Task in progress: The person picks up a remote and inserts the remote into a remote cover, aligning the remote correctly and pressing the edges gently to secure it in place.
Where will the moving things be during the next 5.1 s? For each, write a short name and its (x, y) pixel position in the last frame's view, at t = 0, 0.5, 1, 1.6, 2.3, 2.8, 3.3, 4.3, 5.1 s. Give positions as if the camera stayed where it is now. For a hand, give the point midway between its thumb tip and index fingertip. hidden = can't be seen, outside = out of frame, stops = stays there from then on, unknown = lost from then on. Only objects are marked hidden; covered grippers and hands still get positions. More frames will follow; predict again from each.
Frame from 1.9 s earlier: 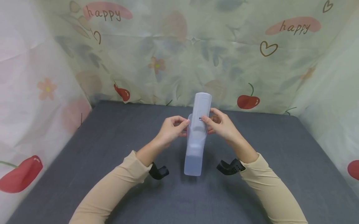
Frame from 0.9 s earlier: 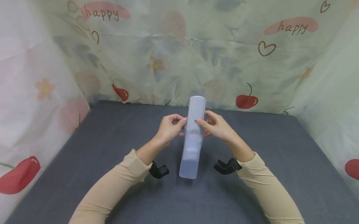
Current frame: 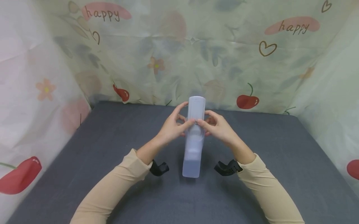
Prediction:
translucent silicone remote cover: (193, 147) (194, 151) (194, 150) (194, 147) (194, 147) (194, 145) (194, 145) (193, 142) (191, 133)
left hand: (191, 110) (191, 111) (187, 109) (188, 106) (189, 108) (187, 107) (187, 107) (188, 120) (186, 121)
right hand: (197, 117) (196, 121) (199, 126) (200, 127) (200, 125) (200, 123) (198, 123) (198, 120) (200, 120)

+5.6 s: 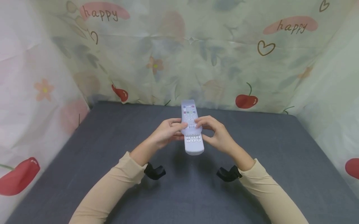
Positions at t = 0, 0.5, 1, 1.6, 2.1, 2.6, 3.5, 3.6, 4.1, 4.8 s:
white remote control: (192, 128) (195, 130) (197, 128) (197, 127) (196, 125) (196, 124) (197, 123) (197, 123) (199, 125) (190, 119)
translucent silicone remote cover: (190, 118) (195, 116) (197, 114) (196, 114) (197, 112) (197, 112) (198, 112) (198, 112) (200, 113) (190, 107)
left hand: (185, 122) (190, 125) (194, 129) (193, 126) (194, 127) (193, 127) (193, 126) (193, 126) (191, 121) (184, 116)
right hand: (198, 130) (202, 119) (205, 117) (205, 115) (205, 114) (205, 116) (206, 116) (205, 115) (202, 114) (191, 132)

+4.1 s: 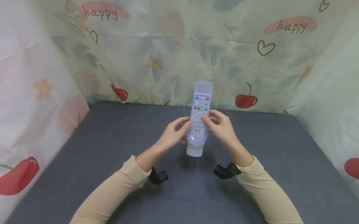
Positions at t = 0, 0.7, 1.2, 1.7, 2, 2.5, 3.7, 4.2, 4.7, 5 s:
white remote control: (199, 124) (190, 118) (191, 117) (193, 116) (194, 117) (195, 114) (197, 117) stops
translucent silicone remote cover: (200, 113) (189, 107) (191, 106) (194, 105) (195, 106) (197, 104) (198, 107) stops
left hand: (191, 121) (183, 116) (183, 118) (184, 119) (185, 120) (185, 118) (192, 119) stops
right hand: (201, 114) (191, 132) (191, 132) (192, 131) (193, 131) (195, 128) (204, 117) (204, 117) (203, 119) (204, 121)

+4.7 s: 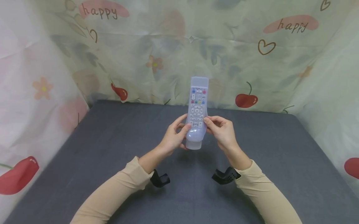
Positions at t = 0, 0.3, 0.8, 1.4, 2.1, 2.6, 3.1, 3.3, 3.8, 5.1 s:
white remote control: (196, 118) (197, 119) (196, 119) (197, 118) (196, 118) (195, 120) (193, 118) (193, 118) (195, 118) (192, 125)
translucent silicone remote cover: (197, 109) (198, 109) (197, 111) (198, 109) (198, 109) (196, 111) (194, 110) (194, 110) (196, 110) (192, 117)

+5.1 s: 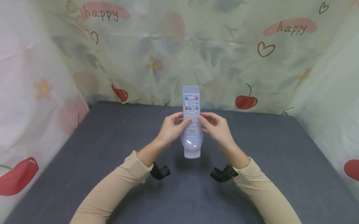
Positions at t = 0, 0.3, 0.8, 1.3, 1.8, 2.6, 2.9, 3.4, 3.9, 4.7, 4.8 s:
white remote control: (192, 126) (193, 127) (192, 127) (190, 127) (191, 128) (194, 121) (192, 123) (189, 129) (191, 131) (189, 135) (189, 135)
translucent silicone remote cover: (192, 118) (193, 119) (192, 119) (191, 120) (191, 120) (195, 116) (193, 119) (189, 138) (190, 141) (188, 143) (188, 143)
left hand: (190, 117) (191, 118) (190, 118) (189, 117) (189, 118) (184, 122) (184, 125) (184, 120) (184, 115) (188, 113) (188, 114)
right hand: (198, 117) (199, 117) (200, 118) (199, 120) (199, 121) (197, 123) (195, 125) (196, 126) stops

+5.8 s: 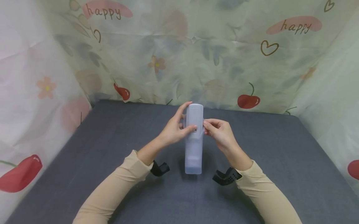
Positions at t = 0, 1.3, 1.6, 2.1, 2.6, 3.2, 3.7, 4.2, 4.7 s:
left hand: (193, 114) (187, 117) (187, 119) (186, 118) (185, 116) (186, 117) (191, 112) (189, 111) (193, 110)
right hand: (202, 122) (201, 113) (200, 112) (199, 114) (197, 115) (199, 115) (200, 114) (199, 125) (202, 123)

